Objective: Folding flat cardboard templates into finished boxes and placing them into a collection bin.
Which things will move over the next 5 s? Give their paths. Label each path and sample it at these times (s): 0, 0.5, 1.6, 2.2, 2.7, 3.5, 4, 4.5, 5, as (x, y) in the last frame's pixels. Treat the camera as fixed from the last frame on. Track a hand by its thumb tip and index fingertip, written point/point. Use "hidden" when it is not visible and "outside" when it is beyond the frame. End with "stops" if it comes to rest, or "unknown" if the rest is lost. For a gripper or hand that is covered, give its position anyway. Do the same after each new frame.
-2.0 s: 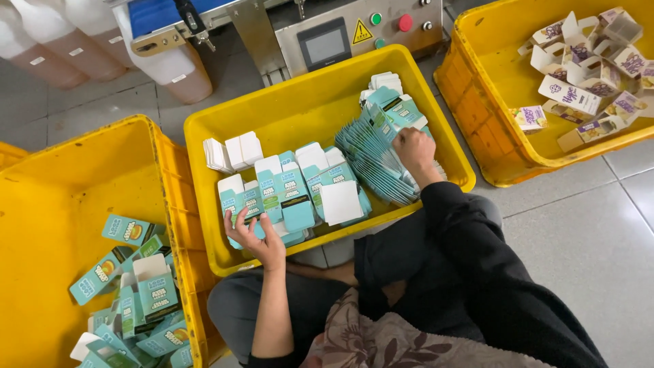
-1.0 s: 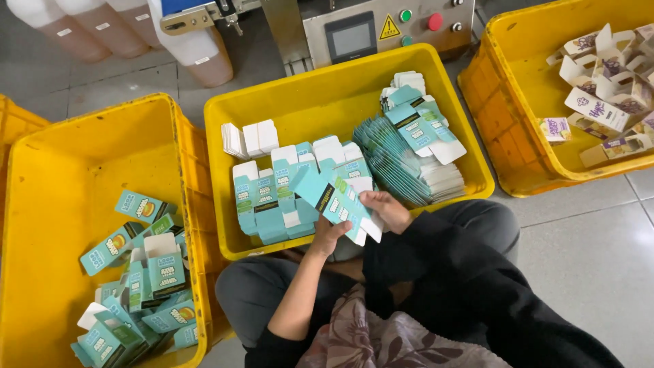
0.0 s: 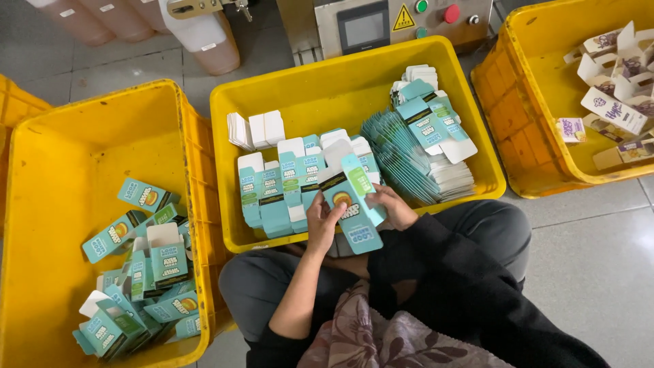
teal cardboard box: (352, 200) (356, 192) (357, 210) (359, 211) (361, 211) (330, 195) (297, 193) (297, 194) (308, 202)
left hand: (350, 203)/(331, 183) (362, 192)/(327, 165) (385, 222)/(337, 181) (380, 227)/(342, 182) (377, 227)/(343, 179) (344, 195)/(304, 176) (274, 181)/(303, 181) (276, 181)/(303, 181) (302, 193)/(326, 191)
right hand: (371, 196)/(359, 188) (364, 183)/(363, 154) (363, 191)/(360, 179) (369, 187)/(361, 184) (357, 199)/(350, 181) (382, 161)/(379, 138) (371, 197)/(369, 165) (374, 174)/(373, 159) (372, 173)/(366, 167)

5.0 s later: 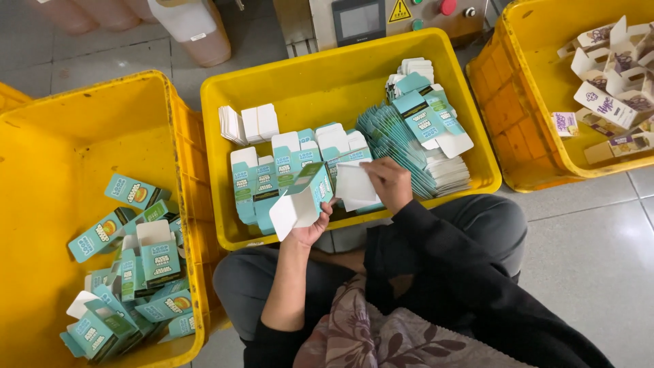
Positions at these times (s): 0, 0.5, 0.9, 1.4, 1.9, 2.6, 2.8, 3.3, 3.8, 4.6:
teal cardboard box: (302, 198) (300, 197) (304, 196) (319, 194) (315, 195) (315, 191) stops
white cardboard insert: (356, 185) (348, 192) (342, 195) (350, 190) (356, 182) (320, 191) (318, 194) (319, 192) hidden hidden
left hand: (297, 189)/(321, 188) (295, 187)/(309, 188) (298, 186)/(311, 187) (299, 177)/(323, 186) (299, 179)/(322, 185) (296, 182)/(317, 181) (299, 180)/(318, 183) (297, 179)/(317, 185) (299, 178)/(320, 186) (305, 175)/(320, 187)
right hand: (368, 170)/(362, 164) (363, 185)/(350, 184) (334, 226)/(336, 178) (343, 214)/(347, 167) (351, 199)/(356, 168) (333, 206)/(323, 208) (323, 200)/(314, 204) (323, 202)/(313, 202) (313, 215)/(317, 202) (324, 192)/(322, 195)

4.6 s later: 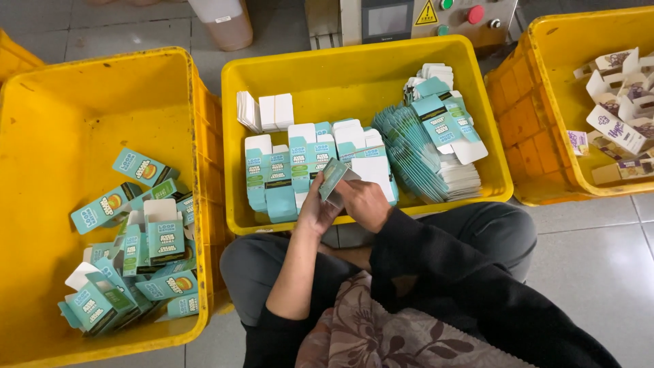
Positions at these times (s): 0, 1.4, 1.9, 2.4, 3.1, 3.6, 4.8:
teal cardboard box: (333, 181) (130, 252) (140, 278) stops
teal cardboard box: (449, 127) (449, 127) (449, 127) (449, 127) (457, 124) (377, 158) (368, 191)
left hand: (319, 168)/(331, 182) (114, 272)/(128, 255) unknown
right hand: (340, 187)/(336, 189) (400, 190)/(396, 182) (392, 185)/(387, 180) (388, 187)/(382, 182) (475, 137)/(474, 134) (412, 164)/(405, 158) (386, 203)/(387, 166)

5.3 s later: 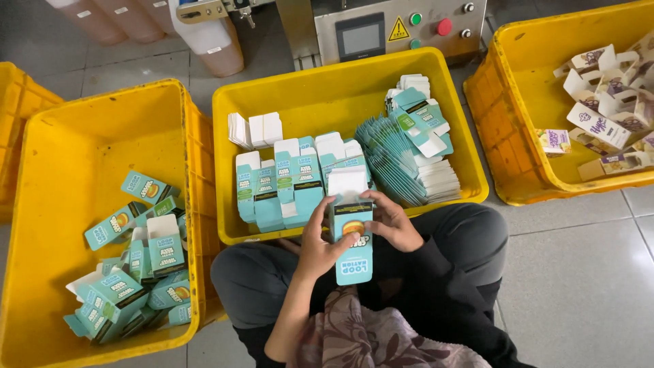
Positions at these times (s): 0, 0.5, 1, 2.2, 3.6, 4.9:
teal cardboard box: (350, 227) (349, 225) (360, 224) (355, 226) (291, 196) (287, 196)
white cardboard insert: (347, 181) (347, 181) (347, 181) (347, 181) (355, 192) (351, 172)
left hand: (360, 234)/(333, 194) (372, 239)/(330, 193) (373, 248)/(344, 196) (371, 247)/(338, 195) (274, 175)/(293, 176) (265, 174)/(288, 173)
right hand: (364, 226)/(358, 196) (359, 221)/(381, 200) (374, 202)/(370, 195) (369, 209)/(363, 199) (358, 193)/(357, 168) (352, 181)/(350, 179)

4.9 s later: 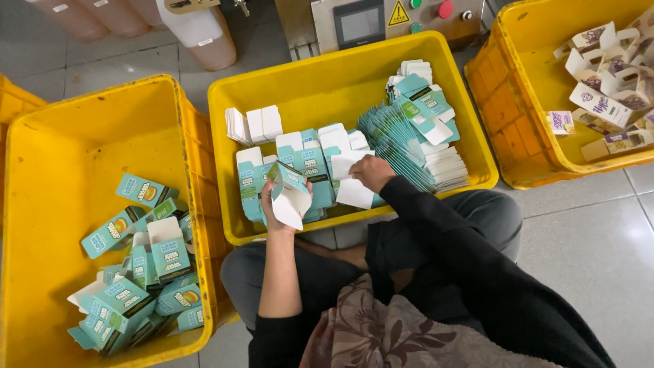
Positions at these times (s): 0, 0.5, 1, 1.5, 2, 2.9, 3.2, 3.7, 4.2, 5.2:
teal cardboard box: (289, 194) (288, 197) (279, 199) (286, 191) (299, 185) (305, 181) (306, 182) (307, 181) (304, 183) (174, 256)
white cardboard insert: (353, 167) (346, 168) (347, 167) (348, 166) (348, 141) (308, 179) (307, 184) hidden hidden hidden
left hand: (266, 174)/(288, 171) (265, 176)/(289, 175) (255, 180)/(293, 175) (264, 179)/(290, 177) (277, 176)/(298, 176) (284, 175)/(305, 178) (284, 175)/(305, 179) (287, 174)/(306, 179) (284, 175)/(305, 178) (170, 259)/(189, 248)
right hand: (353, 175)/(352, 173) (352, 176)/(345, 154) (353, 175)/(350, 152) (354, 177)/(351, 155) (351, 157)/(355, 129) (312, 188)/(305, 194) (320, 189)/(301, 189) (311, 182)/(311, 186) (307, 192)/(298, 188) (430, 152)/(428, 143)

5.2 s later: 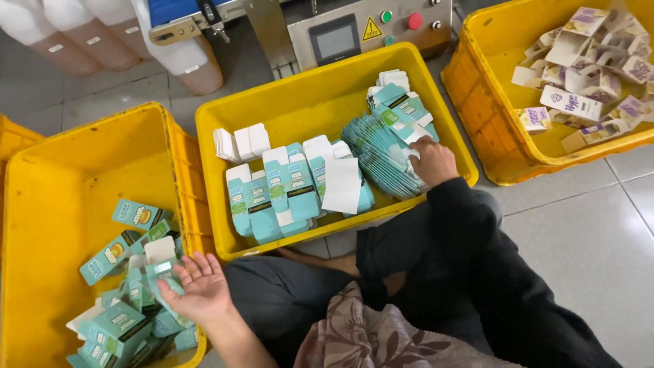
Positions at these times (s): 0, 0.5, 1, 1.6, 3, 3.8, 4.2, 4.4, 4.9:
teal cardboard box: (163, 278) (163, 315) stops
teal cardboard box: hidden hidden (405, 151) (411, 107) (347, 206) (346, 221) (344, 228) stops
left hand: (159, 281)/(179, 269) (282, 206)/(280, 204) (288, 205)/(286, 202) (290, 206)/(289, 203) (353, 210)/(320, 174) (369, 226)/(320, 185) (374, 231)/(320, 199) (368, 232)/(317, 198) (361, 241)/(297, 192)
right hand: (414, 158)/(411, 150) (420, 152)/(418, 137) (398, 155)/(395, 158) (439, 132)/(436, 132) (354, 193)/(353, 162) (347, 194)/(360, 189) (349, 201)/(346, 191) (353, 192)/(348, 189) (346, 200)/(341, 193)

